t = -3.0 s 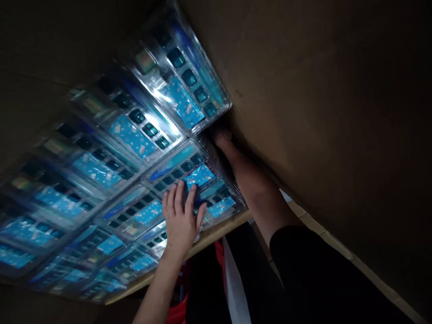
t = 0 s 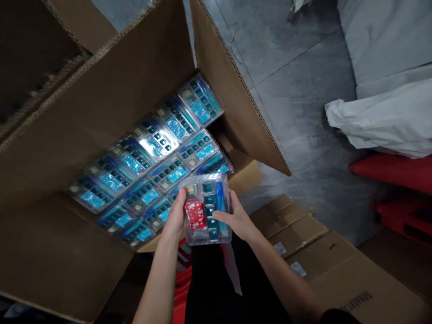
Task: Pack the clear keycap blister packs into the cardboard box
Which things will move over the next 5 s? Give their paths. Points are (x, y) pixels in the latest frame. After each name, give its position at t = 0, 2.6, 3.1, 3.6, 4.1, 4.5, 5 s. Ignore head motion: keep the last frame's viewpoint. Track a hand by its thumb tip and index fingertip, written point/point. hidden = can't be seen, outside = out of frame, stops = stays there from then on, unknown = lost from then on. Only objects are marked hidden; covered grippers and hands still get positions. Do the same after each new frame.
stack of clear keycap blister packs with red inserts: (206, 210) (111, 207) (115, 202) (113, 202) (124, 197) (135, 183) (137, 181)
left hand: (184, 185)/(197, 188) (103, 209)/(109, 209) (107, 205)/(108, 204) (108, 207)/(106, 204) (120, 203)/(113, 199) (37, 265)/outside (53, 264)/(49, 261)
right hand: (210, 215)/(218, 191) (113, 206)/(122, 187) (116, 202)/(123, 187) (114, 204)/(121, 192) (120, 199)/(135, 186) (130, 183)/(146, 170) (131, 181)/(148, 169)

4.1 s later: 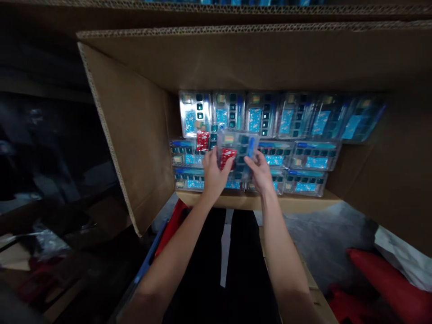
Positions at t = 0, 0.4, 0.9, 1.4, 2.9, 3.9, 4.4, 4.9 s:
stack of clear keycap blister packs with red inserts: (237, 154) (247, 147) (247, 146) (257, 146) (267, 155) (213, 144) (217, 147) (245, 218)
open cardboard box of blister packs: (260, 128) (260, 128) (269, 131) (269, 132) (268, 133) (265, 168) stops
left hand: (231, 157)/(217, 145) (166, 169)/(128, 150) (160, 172)/(153, 165) (209, 169)/(206, 156) (220, 171)/(217, 152) (201, 138)/(204, 140) (202, 136)/(208, 142) (251, 219)/(233, 193)
right hand: (243, 157)/(248, 150) (254, 147)/(262, 143) (253, 145)/(262, 142) (263, 147)/(271, 146) (274, 155)/(278, 154) (218, 143)/(231, 140) (224, 147)/(231, 143) (257, 234)/(264, 189)

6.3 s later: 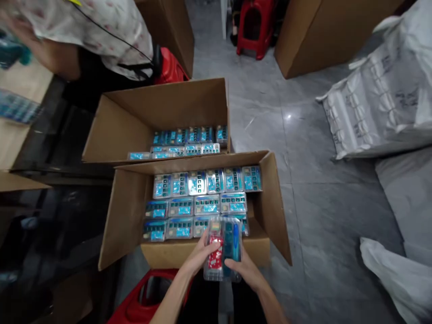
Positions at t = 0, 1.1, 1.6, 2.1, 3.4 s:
stack of clear keycap blister packs with red inserts: (223, 249) (193, 232) (184, 235) (197, 250) hidden
left hand: (219, 241)/(215, 226) (178, 184)/(183, 179) (179, 219)/(184, 200) (184, 238)/(185, 216) unknown
right hand: (226, 261)/(225, 236) (193, 238)/(199, 228) (180, 266)/(199, 215) (189, 304)/(225, 247) unknown

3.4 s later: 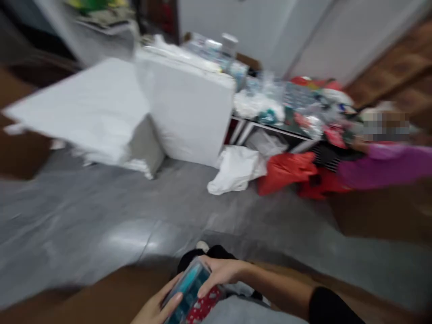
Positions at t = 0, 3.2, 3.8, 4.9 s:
stack of clear keycap blister packs with red inserts: (194, 295) outside outside outside
right hand: (196, 307)/(189, 277) outside outside outside

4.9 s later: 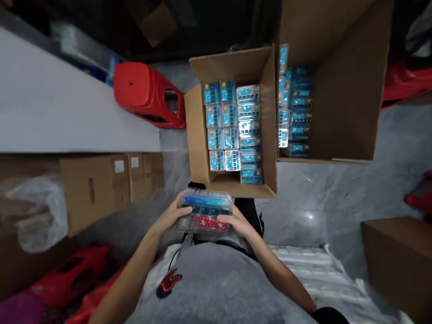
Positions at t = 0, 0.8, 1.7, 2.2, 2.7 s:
stack of clear keycap blister packs with red inserts: (205, 212) (183, 127) outside outside outside
left hand: (193, 206)/(193, 192) (114, 69)/(128, 81) outside unknown
right hand: (216, 218)/(216, 199) (185, 128)/(197, 128) outside outside outside

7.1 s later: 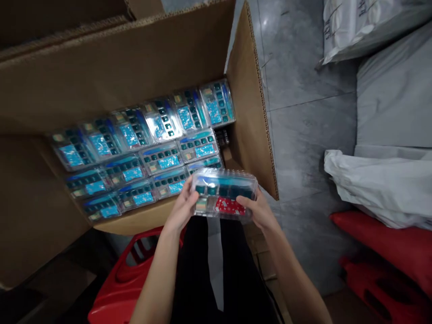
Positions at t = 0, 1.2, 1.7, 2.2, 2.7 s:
stack of clear keycap blister packs with red inserts: (223, 195) (180, 209) (193, 204) (240, 163) (229, 151)
left hand: (196, 189)/(196, 175) (166, 264)/(165, 196) (156, 249)/(156, 193) (177, 230)/(178, 217) (183, 224)/(183, 216)

